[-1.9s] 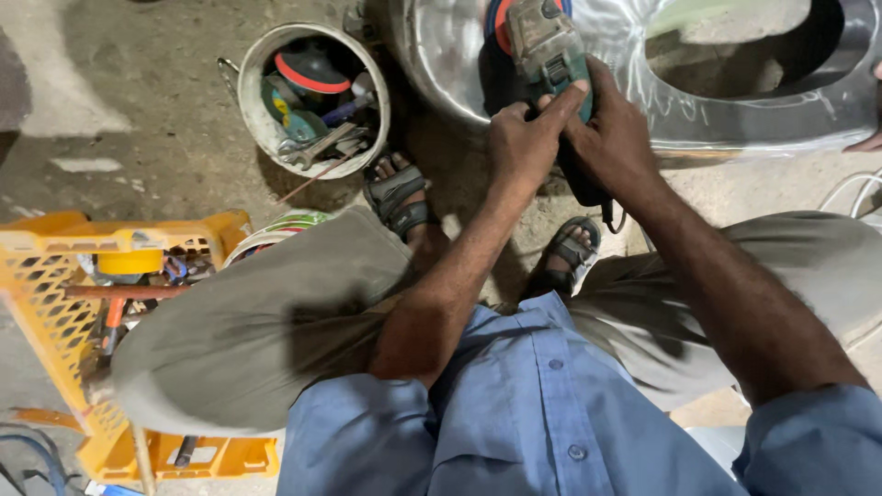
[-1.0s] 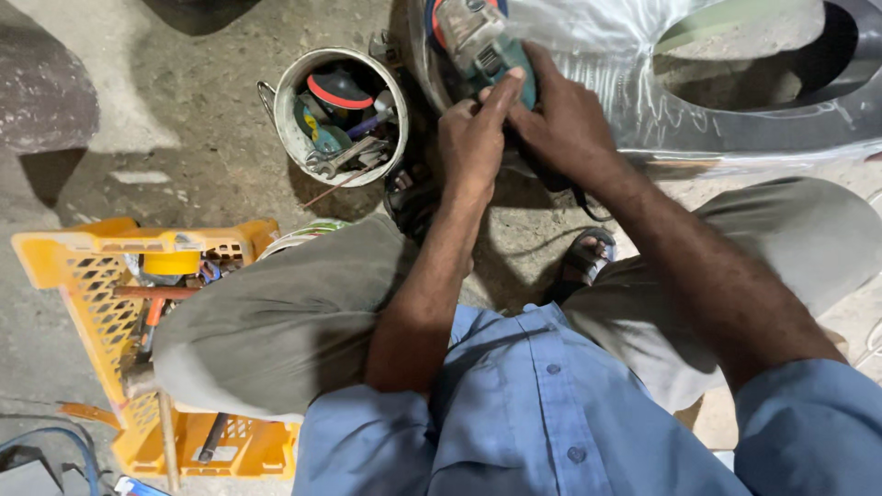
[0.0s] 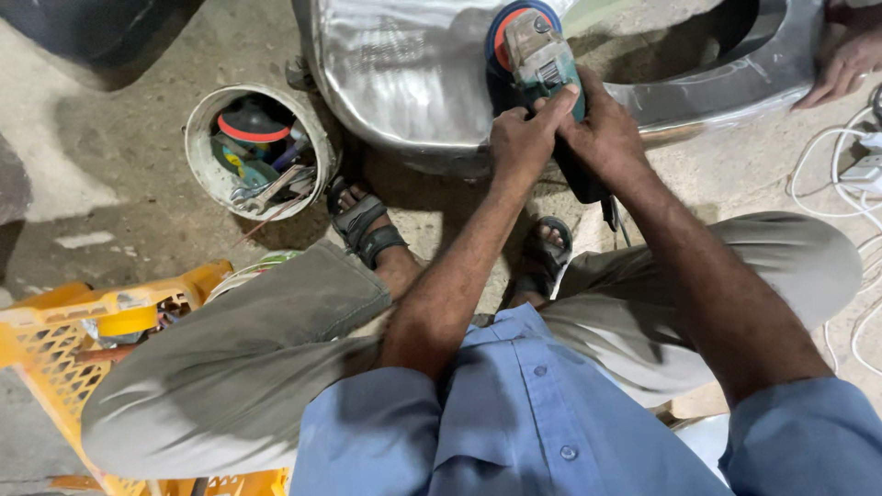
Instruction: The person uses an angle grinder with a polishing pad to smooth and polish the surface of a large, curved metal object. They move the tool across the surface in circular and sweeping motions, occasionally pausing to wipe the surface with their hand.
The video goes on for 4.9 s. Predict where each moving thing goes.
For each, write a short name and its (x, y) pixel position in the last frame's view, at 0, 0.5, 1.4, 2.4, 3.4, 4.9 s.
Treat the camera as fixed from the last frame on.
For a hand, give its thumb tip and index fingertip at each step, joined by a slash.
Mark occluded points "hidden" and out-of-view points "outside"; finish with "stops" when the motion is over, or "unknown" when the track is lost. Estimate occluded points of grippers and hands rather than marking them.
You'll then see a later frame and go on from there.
teal angle grinder with red and blue pad: (550, 77) (601, 73) (460, 98) (384, 124) (583, 82) (423, 126)
left hand: (571, 93)/(546, 133) (619, 90)/(593, 129) (483, 111)/(481, 147) (400, 134)/(418, 157) (604, 99)/(585, 138) (448, 138)/(457, 172)
right hand: (552, 112)/(577, 63) (588, 99)/(623, 62) (462, 131)/(488, 75) (388, 156)/(405, 94) (576, 112)/(607, 66) (421, 168)/(447, 106)

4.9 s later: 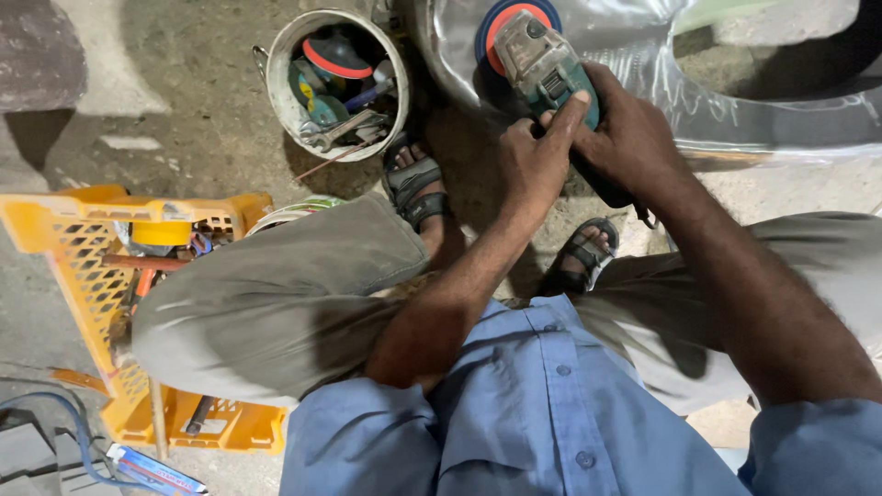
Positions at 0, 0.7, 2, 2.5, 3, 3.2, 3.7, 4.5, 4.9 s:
teal angle grinder with red and blue pad: (554, 83) (520, 110) (728, 79) (641, 93) (568, 103) (555, 110) (567, 127) (726, 81) (703, 88)
left hand: (580, 100)/(569, 141) (543, 130)/(528, 167) (741, 106)/(696, 144) (667, 115)/(639, 153) (590, 121)/(575, 159) (577, 124)/(567, 161) (591, 143)/(578, 174) (740, 107)/(694, 145) (720, 111)/(679, 145)
right hand: (544, 125)/(580, 68) (514, 145)/(540, 80) (716, 105)/(760, 67) (632, 132)/(671, 81) (558, 140)/(592, 88) (545, 146)/(580, 91) (559, 164)/(591, 107) (709, 108)/(758, 67) (691, 118)/(732, 73)

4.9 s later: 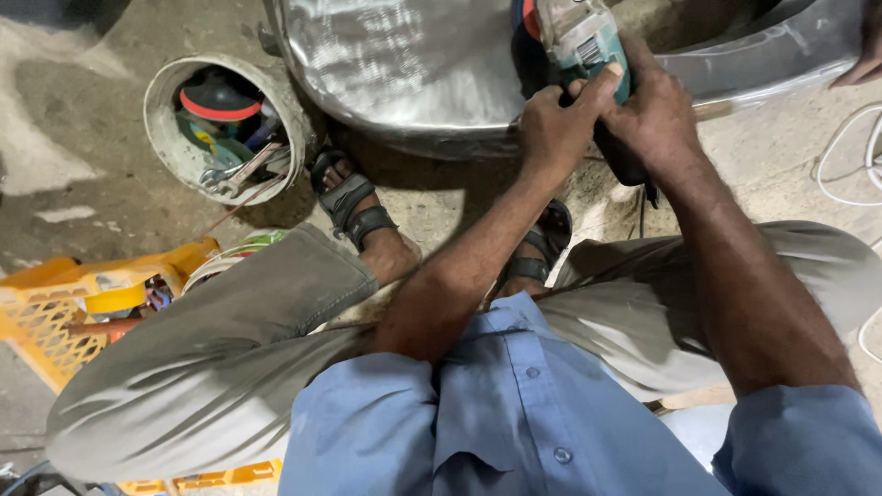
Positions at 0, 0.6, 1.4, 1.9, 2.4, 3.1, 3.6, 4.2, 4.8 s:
teal angle grinder with red and blue pad: (591, 55) (482, 113) (503, 114) (607, 53) (585, 68) (509, 132) (529, 120) (613, 51) (614, 59)
left hand: (611, 77)/(587, 117) (510, 128)/(505, 165) (529, 129)/(522, 165) (627, 76)/(601, 113) (603, 95)/(581, 131) (533, 150)/(526, 182) (553, 140)/(546, 171) (627, 76)/(602, 112) (639, 81)/(610, 112)
right hand: (584, 91)/(617, 33) (480, 156)/(510, 91) (503, 155)/(532, 92) (587, 91)/(630, 34) (576, 97)/(613, 48) (508, 173)/(531, 115) (525, 159)/(558, 100) (596, 83)/(633, 32) (603, 90)/(633, 46)

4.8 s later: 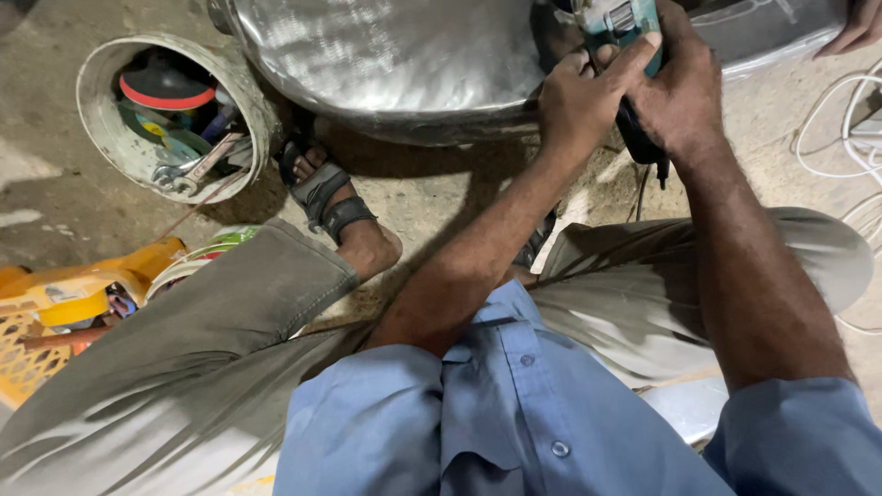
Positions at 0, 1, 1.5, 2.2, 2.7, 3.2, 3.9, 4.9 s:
teal angle grinder with red and blue pad: (620, 25) (559, 88) (566, 90) (631, 37) (610, 79) (603, 74) (645, 28) (630, 56)
left hand: (647, 49)/(613, 84) (589, 110)/(571, 146) (591, 111)/(578, 144) (649, 60)/(612, 98) (633, 100)/(608, 141) (629, 90)/(609, 126) (668, 53)/(632, 94) (654, 75)/(628, 120)
right hand: (608, 60)/(641, 10) (564, 131)/(587, 69) (568, 130)/(594, 68) (613, 64)/(653, 5) (606, 112)/(633, 53) (603, 113)/(632, 51) (627, 64)/(662, 2) (618, 98)/(648, 40)

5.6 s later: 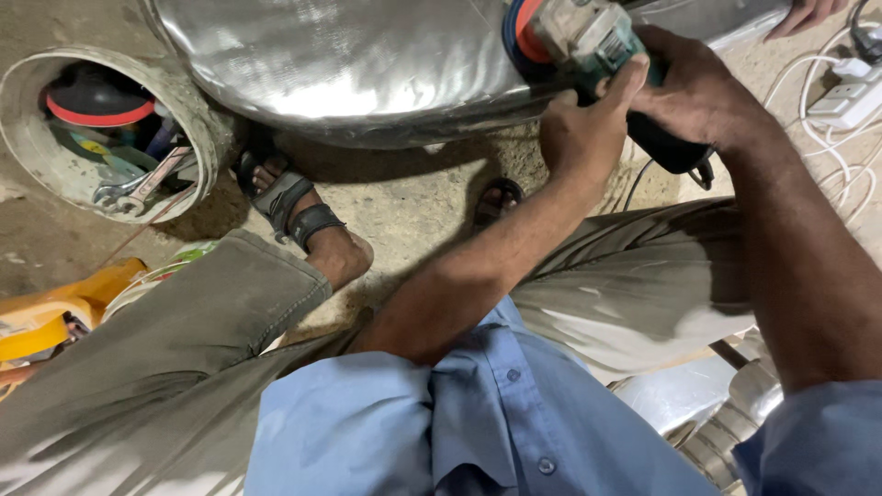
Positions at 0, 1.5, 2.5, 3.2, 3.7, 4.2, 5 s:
teal angle grinder with red and blue pad: (613, 52) (614, 49) (651, 15) (642, 67) (658, 18) (660, 33) (672, 14)
left hand: (640, 69)/(607, 120) (638, 62)/(616, 108) (681, 33)/(659, 80) (670, 81)/(655, 111) (684, 29)/(665, 73) (688, 51)/(669, 88) (700, 33)/(681, 75)
right hand: (607, 95)/(631, 31) (609, 96)/(632, 32) (651, 69)/(658, 4) (641, 110)/(651, 42) (655, 69)/outside (659, 85)/(683, 18) (672, 62)/outside

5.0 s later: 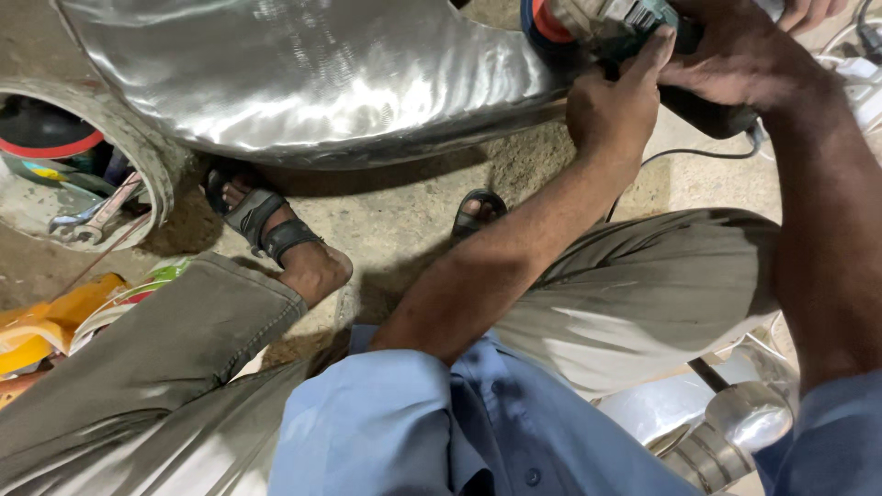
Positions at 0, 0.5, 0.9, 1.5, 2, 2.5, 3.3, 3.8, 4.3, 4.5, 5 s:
teal angle grinder with red and blue pad: (638, 22) (696, 43) (712, 164) (705, 234) (706, 242) (692, 222) (705, 211) (698, 223) (684, 227) (666, 217) (662, 204)
left hand: (665, 41)/(651, 83) (695, 110)/(654, 63) (514, 217)/(493, 199) (367, 158)/(385, 75) (396, 225)/(379, 225) (306, 164)/(350, 168) (308, 176)/(347, 176) (351, 146)/(393, 141) (393, 113)/(425, 118) (390, 105)/(423, 112) (440, 48)/(454, 72)
right hand: (641, 69)/outside (694, 54)/(695, 17) (734, 164)/(673, 153) (730, 237)/(673, 224) (723, 251)/(664, 240) (702, 235)/(636, 227) (715, 233)/(665, 198) (714, 242)/(671, 201) (696, 254)/(634, 229) (667, 260)/(620, 223) (665, 238)/(618, 211)

